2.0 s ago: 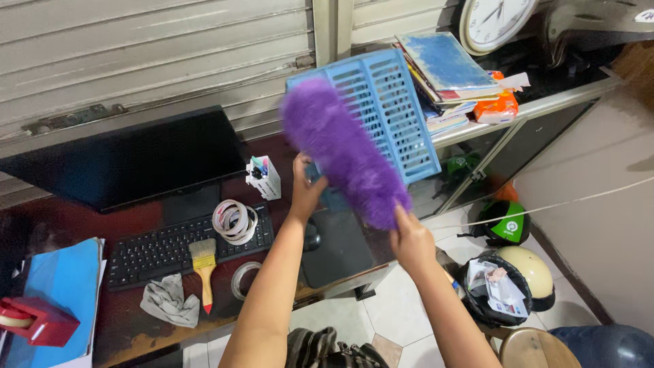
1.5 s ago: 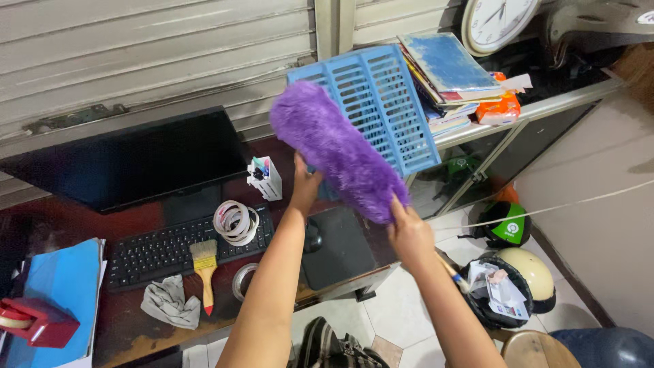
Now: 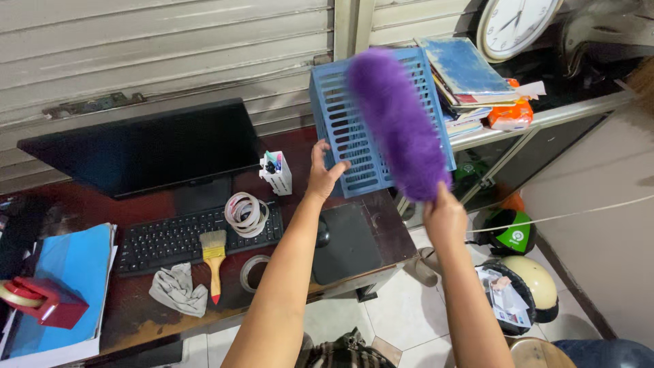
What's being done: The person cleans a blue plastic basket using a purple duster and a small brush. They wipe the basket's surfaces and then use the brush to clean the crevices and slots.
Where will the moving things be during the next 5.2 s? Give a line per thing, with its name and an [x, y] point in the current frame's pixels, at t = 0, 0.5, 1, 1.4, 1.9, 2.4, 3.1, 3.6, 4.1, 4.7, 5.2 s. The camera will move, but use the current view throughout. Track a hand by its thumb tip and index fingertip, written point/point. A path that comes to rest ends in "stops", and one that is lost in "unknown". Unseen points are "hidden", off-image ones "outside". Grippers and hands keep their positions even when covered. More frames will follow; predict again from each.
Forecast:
blue slotted plastic basket: [382, 121] [382, 122] [383, 119] [383, 118] [384, 119] [384, 122] [386, 122] [371, 112] [369, 110] [367, 103] [354, 110]
fluffy purple duster: [402, 129] [411, 126] [418, 121] [374, 133] [382, 130] [382, 132] [404, 125] [360, 173] [372, 232] [317, 196] [317, 196]
left hand: [347, 164]/[331, 148] [348, 163]/[332, 146] [346, 162]/[331, 145] [346, 162]/[331, 146] [348, 163]/[331, 147] [349, 166]/[332, 149] [350, 166]/[336, 149] [324, 137]/[327, 133] [335, 135]/[321, 126] [342, 146]/[325, 134] [289, 189]/[271, 181]
right hand: [428, 198]/[434, 185] [433, 198]/[441, 184] [434, 190]/[446, 173] [411, 202]/[421, 177] [420, 198]/[427, 182] [422, 201]/[430, 180] [426, 202]/[435, 184] [403, 236]/[407, 216] [415, 276]/[416, 259] [346, 212]/[342, 199] [336, 169]/[343, 149]

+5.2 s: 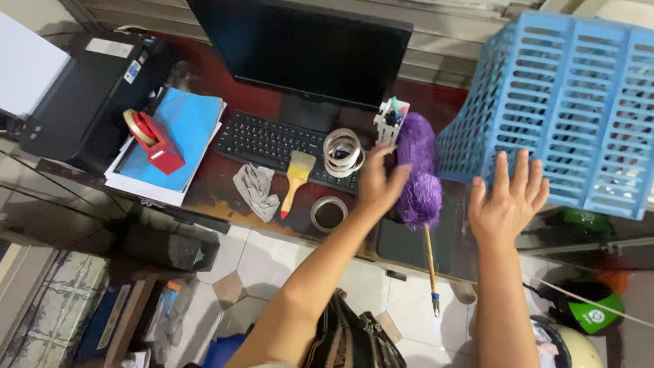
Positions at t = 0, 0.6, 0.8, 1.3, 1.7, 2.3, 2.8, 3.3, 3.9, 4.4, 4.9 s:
blue slotted plastic basket: [557, 118] [528, 115] [536, 117] [600, 139] [603, 150] [589, 166] [594, 166] stops
yellow paintbrush with red tip: [296, 179] [297, 176] [290, 164] [529, 134] [553, 162] outside [604, 203] outside [632, 216] [617, 219] [628, 215]
left hand: [408, 167]/[392, 148] [293, 196]/[285, 185] [292, 189]/[288, 183] [495, 173]/[500, 158] [529, 176]/[517, 174] [537, 210]/[531, 163] [534, 215]/[537, 161] stops
right hand: [479, 176]/[502, 156] [492, 178]/[507, 160] [493, 178]/[510, 160] [488, 199]/[518, 176] [530, 217]/[555, 192] outside [619, 201]/[627, 190] [651, 209]/outside [622, 210]/[638, 206] [613, 214]/[627, 203] [617, 216]/[635, 208]

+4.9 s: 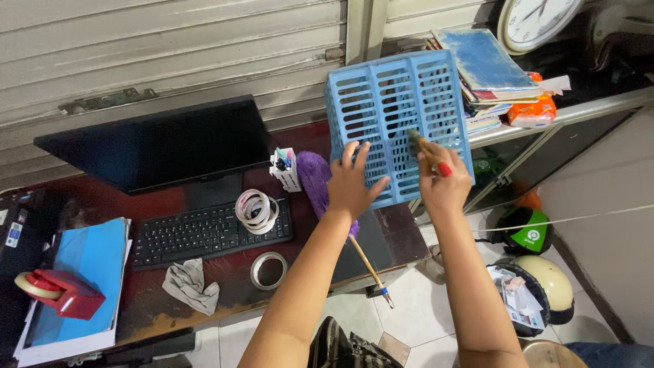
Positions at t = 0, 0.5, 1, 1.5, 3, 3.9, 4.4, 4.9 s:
yellow paintbrush with red tip: [428, 152] [425, 158] [431, 153] [426, 175] [409, 182] [449, 175] [473, 169] [466, 181]
left hand: [387, 182]/[367, 146] [389, 182]/[367, 145] [388, 181]/[366, 146] [387, 181]/[366, 144] [375, 173]/[366, 148] [389, 192]/[368, 150] [383, 178]/[371, 146] [393, 173]/[366, 147]
right hand: [421, 156]/[426, 146] [420, 158]/[425, 146] [423, 158]/[428, 148] [419, 174]/[425, 161] [405, 182]/[408, 172] [438, 172]/[444, 162] [466, 169]/[474, 158] [461, 177]/[464, 167]

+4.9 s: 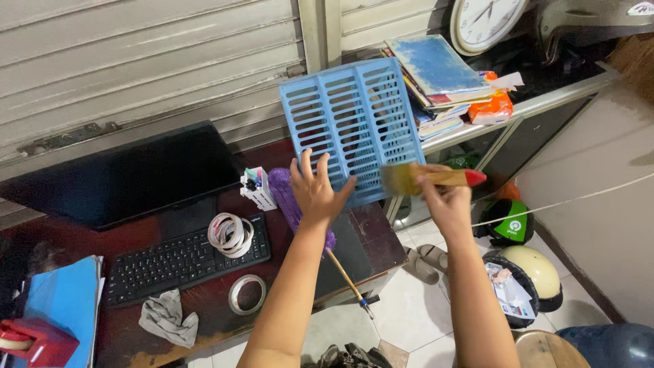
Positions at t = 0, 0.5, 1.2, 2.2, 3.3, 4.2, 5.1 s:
blue slotted plastic basket: [354, 135] [350, 129] [350, 137] [353, 144] [363, 158] [360, 171] [379, 181]
yellow paintbrush with red tip: [425, 179] [437, 170] [430, 177] [416, 164] [414, 156] [375, 124] [397, 201]
left hand: [356, 178]/[326, 155] [354, 174]/[325, 153] [354, 182]/[329, 155] [355, 192]/[327, 167] [366, 169]/[333, 134] [327, 146]/[303, 118] [357, 198]/[351, 179]
right hand: [419, 175]/[421, 165] [429, 169]/[436, 161] [420, 173]/[424, 165] [408, 165]/[411, 153] [408, 162]/[408, 153] [369, 130]/[367, 107] [401, 204]/[398, 185]

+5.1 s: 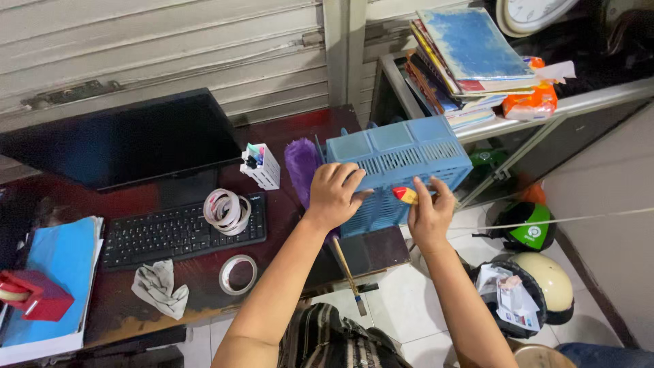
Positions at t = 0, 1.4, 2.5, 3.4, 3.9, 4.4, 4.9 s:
blue slotted plastic basket: [393, 176] [391, 173] [392, 170] [394, 167] [394, 162] [393, 165] [389, 168]
yellow paintbrush with red tip: [412, 198] [378, 198] [377, 198] [380, 200] [380, 199] [452, 191] [452, 183]
left hand: [367, 192]/[363, 172] [375, 180]/[375, 164] [372, 178]/[372, 161] [369, 190]/[376, 173] [368, 191]/[378, 175] [371, 185]/[378, 170] [409, 174]/[409, 152]
right hand: [416, 202]/[414, 181] [387, 199]/[388, 178] [385, 197]/[387, 177] [387, 195]/[384, 176] [386, 193]/[384, 179] [442, 185]/[457, 165] [429, 173]/[456, 155]

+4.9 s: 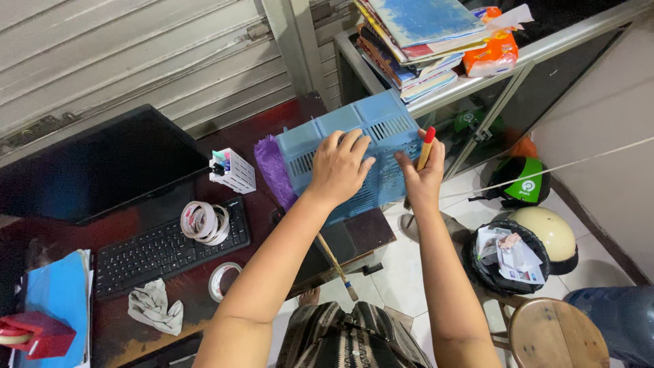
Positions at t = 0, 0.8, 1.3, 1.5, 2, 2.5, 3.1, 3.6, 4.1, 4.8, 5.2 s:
yellow paintbrush with red tip: [421, 162] [418, 162] [412, 164] [409, 170] [409, 160] [409, 162] [406, 165] [405, 167] [401, 165] [395, 185] [383, 186]
left hand: [372, 161]/[367, 138] [381, 164]/[376, 136] [370, 166]/[358, 141] [364, 170]/[354, 147] [366, 170]/[360, 149] [368, 140]/[351, 114] [357, 118]/[351, 111] [362, 121]/[351, 116] [374, 127]/[351, 118] [354, 113]/[354, 113] [361, 113]/[354, 118]
right hand: [397, 155]/[421, 132] [388, 159]/[426, 130] [381, 160]/[413, 145] [381, 163]/[411, 145] [389, 166]/[401, 136] [383, 168]/[405, 137] [374, 170]/[410, 136] [374, 171]/[409, 139] [372, 173]/[406, 140] [375, 172]/[400, 162] [379, 180]/[384, 162]

